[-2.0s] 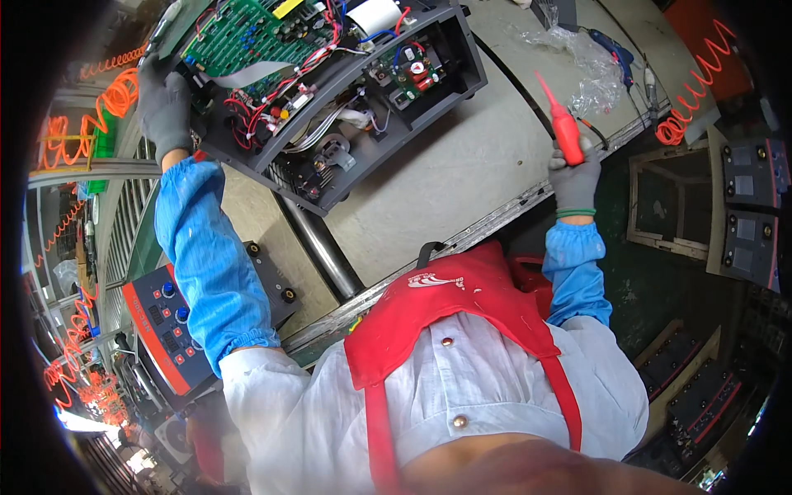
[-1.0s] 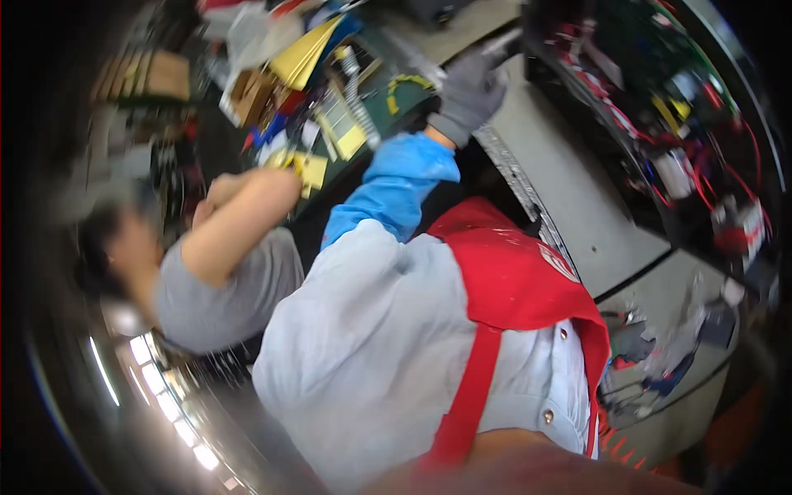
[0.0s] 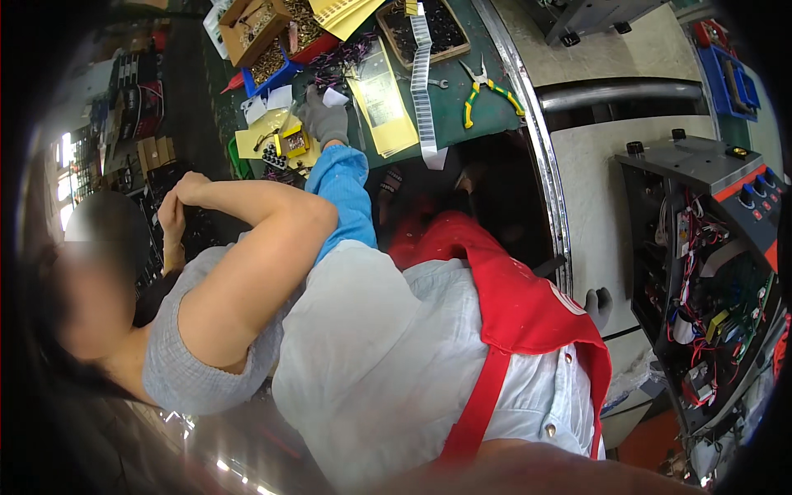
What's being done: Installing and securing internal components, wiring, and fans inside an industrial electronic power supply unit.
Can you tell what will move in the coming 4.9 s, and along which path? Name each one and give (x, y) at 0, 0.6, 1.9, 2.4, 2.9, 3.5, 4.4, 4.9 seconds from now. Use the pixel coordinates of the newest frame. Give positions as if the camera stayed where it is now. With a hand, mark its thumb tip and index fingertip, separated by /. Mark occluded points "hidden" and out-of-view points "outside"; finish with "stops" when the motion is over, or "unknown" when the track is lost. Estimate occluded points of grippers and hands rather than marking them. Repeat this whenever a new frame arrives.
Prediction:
open dark grey power supply chassis: (705, 272) (705, 272) (705, 272) (716, 287) (713, 258) (718, 237) (713, 249) (713, 249)
small white label paper: (334, 98) (570, 219) hidden hidden hidden hidden hidden hidden
left hand: (331, 106)/(309, 87) (566, 222)/(612, 187) (398, 60)/(383, 49) (769, 263)/(782, 218) (714, 387)/(725, 378) (691, 378)/(702, 382) (604, 343)/(609, 338) (583, 279)/(584, 270)
right hand: (594, 293)/(602, 289) (573, 227)/(602, 195) (672, 391)/(677, 376) (687, 429)/(706, 411) (699, 381)/(715, 382) (702, 366)/(720, 376) (645, 381)/(656, 385) (594, 380)/(595, 377)

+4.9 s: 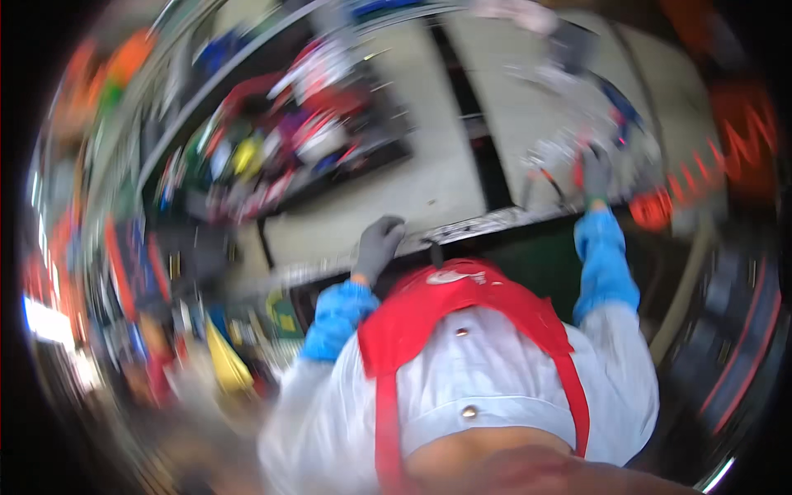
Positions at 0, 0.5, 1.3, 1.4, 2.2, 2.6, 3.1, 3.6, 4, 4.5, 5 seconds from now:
left hand: (400, 228)/(399, 221) (306, 347)/(304, 349) (286, 373)/(284, 372) (283, 372)/(282, 371) (249, 413)/(249, 415) (252, 405)/(252, 408) (252, 403)/(252, 406) (251, 404)/(252, 402) (230, 381)/(221, 377) (225, 403)/(224, 404) (248, 393)/(247, 393)
right hand: (584, 150)/(583, 145) (423, 213)/(418, 207) (391, 240)/(389, 234) (382, 244)/(380, 237) (391, 235)/(389, 229) (393, 240)/(393, 233) (363, 259)/(361, 252) (355, 263)/(353, 257) (267, 326)/(276, 319) (243, 343)/(253, 341) (283, 304)/(291, 303)

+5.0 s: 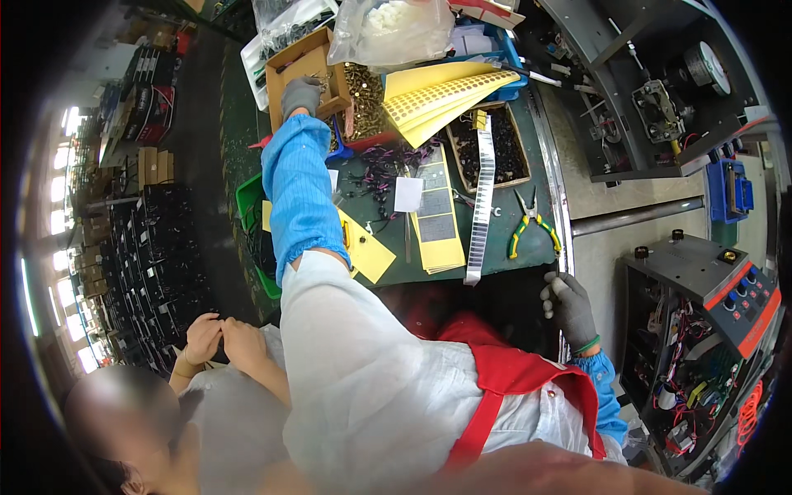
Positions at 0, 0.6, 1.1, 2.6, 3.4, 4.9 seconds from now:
small metal washer: hidden hidden hidden (647, 456) hidden (687, 448)
left hand: (319, 88)/(316, 82) (320, 92)/(318, 83) (320, 94)/(316, 87) (647, 460)/(648, 451) (676, 453)/(684, 443) (684, 449)/(697, 442)
right hand: (558, 281)/(547, 279) (557, 280)/(548, 278) (555, 278)/(546, 276) (639, 448)/(649, 439) (668, 459)/(675, 457) (674, 460)/(679, 450)

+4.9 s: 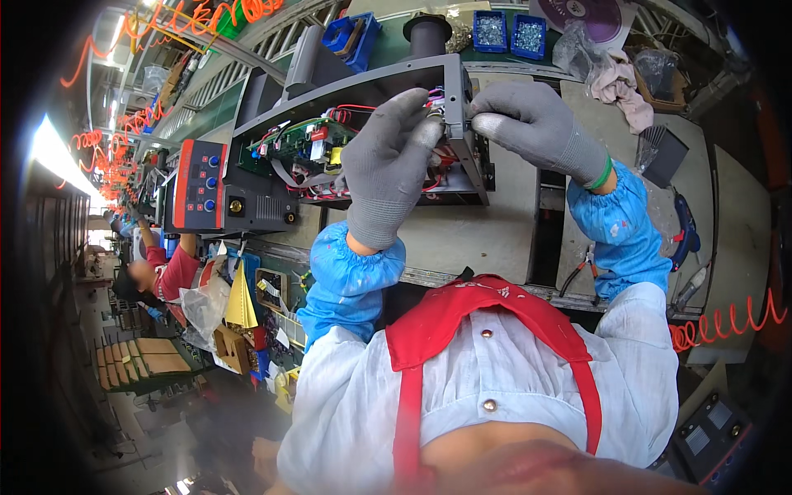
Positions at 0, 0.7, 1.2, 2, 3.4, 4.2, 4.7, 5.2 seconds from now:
open dark grey power supply chassis: (353, 139) (352, 143) (355, 142) (356, 142) (358, 141) (376, 121) stops
left hand: (430, 124)/(418, 93) (439, 129)/(429, 104) (438, 133)/(435, 114) (439, 129)/(437, 97) (381, 126)/(375, 106) (434, 133)/(435, 113) (459, 134)/(457, 109) (454, 129)/(455, 105)
right hand: (485, 125)/(476, 115) (482, 123)/(480, 117) (481, 125)/(481, 121) (485, 128)/(480, 115) (484, 136)/(478, 113) (494, 126)/(498, 107) stops

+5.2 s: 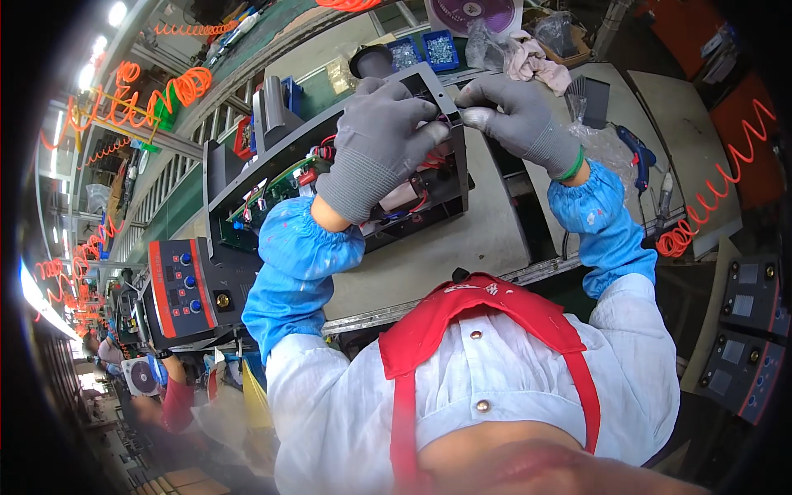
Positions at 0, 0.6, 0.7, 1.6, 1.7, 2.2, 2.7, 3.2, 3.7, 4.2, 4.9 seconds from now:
left hand: (436, 131)/(429, 110) (431, 137)/(419, 115) (431, 136)/(417, 117) (436, 129)/(428, 112) (438, 128)/(427, 112) (445, 126)/(442, 112) (440, 130)/(438, 109) (441, 129)/(436, 107) (447, 122)/(427, 96) (442, 127)/(423, 94) (446, 125)/(427, 83)

